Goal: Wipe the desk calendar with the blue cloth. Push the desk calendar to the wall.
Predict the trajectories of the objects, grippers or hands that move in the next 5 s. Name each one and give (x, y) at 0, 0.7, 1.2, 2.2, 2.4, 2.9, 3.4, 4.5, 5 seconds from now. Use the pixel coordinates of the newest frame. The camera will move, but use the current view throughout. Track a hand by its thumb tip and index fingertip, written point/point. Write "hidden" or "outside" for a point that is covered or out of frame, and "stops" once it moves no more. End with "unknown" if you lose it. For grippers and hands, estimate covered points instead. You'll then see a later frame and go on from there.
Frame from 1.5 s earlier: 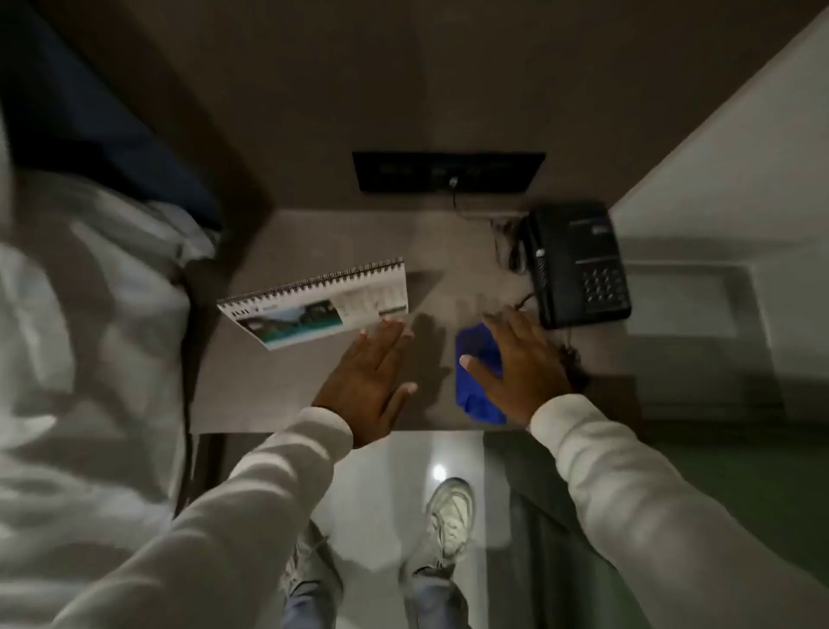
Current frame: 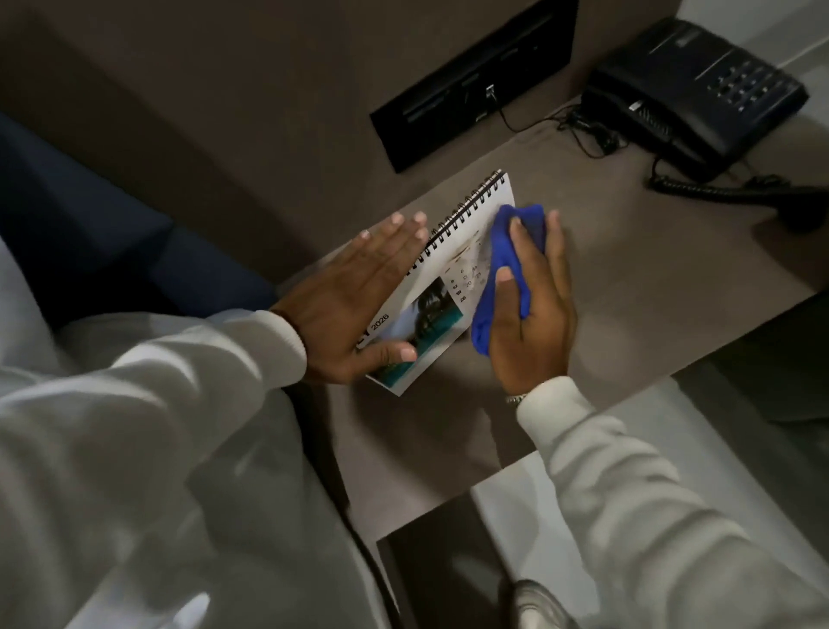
blue cloth: (509, 275) (424, 325) (415, 325) (459, 284) (498, 238) (436, 317) (446, 338) (673, 203) (673, 203)
spiral-bound desk calendar: (438, 285) (445, 274) (444, 271) (442, 278) (441, 283) (449, 274) (444, 280) (430, 287) (387, 227)
left hand: (418, 341)/(416, 229) (420, 338)/(424, 228) (418, 335)/(424, 228) (422, 337)/(428, 231) (420, 335)/(428, 230) (418, 336)/(425, 235) (417, 342)/(424, 237) (325, 354)/(342, 352) (248, 249)/(289, 273)
right hand: (509, 267)/(522, 222) (396, 346)/(419, 303) (387, 355)/(412, 310) (440, 304)/(454, 263) (487, 250)/(508, 205) (423, 342)/(443, 296) (450, 332)/(466, 288) (544, 175)/(540, 158) (443, 153)/(450, 129)

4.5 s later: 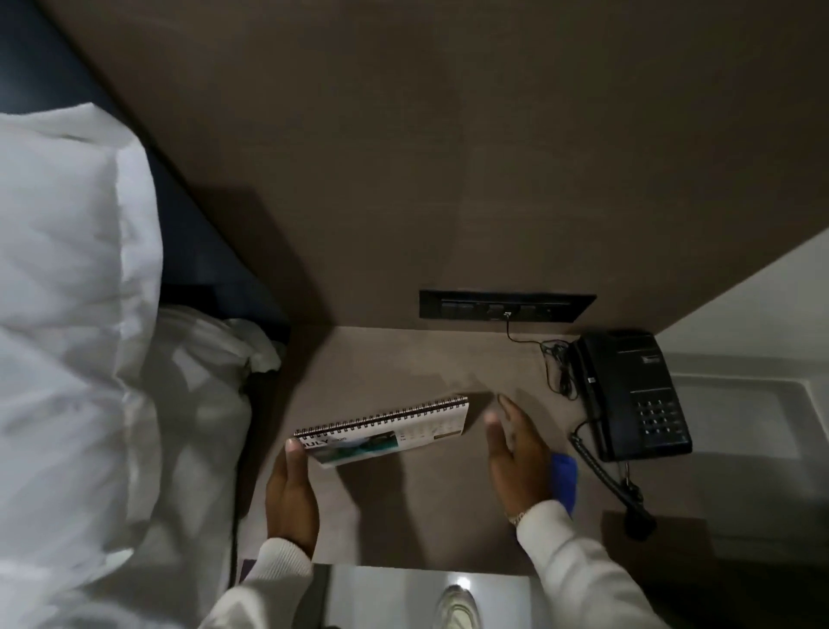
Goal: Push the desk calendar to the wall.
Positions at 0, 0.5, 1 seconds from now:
spiral-bound desk calendar: (383, 432) (380, 385) (387, 344)
left hand: (292, 443)/(305, 435) (288, 352)/(305, 360) (305, 309)/(310, 316)
right hand: (488, 419)/(499, 397) (438, 368)/(457, 345) (421, 339)/(465, 301)

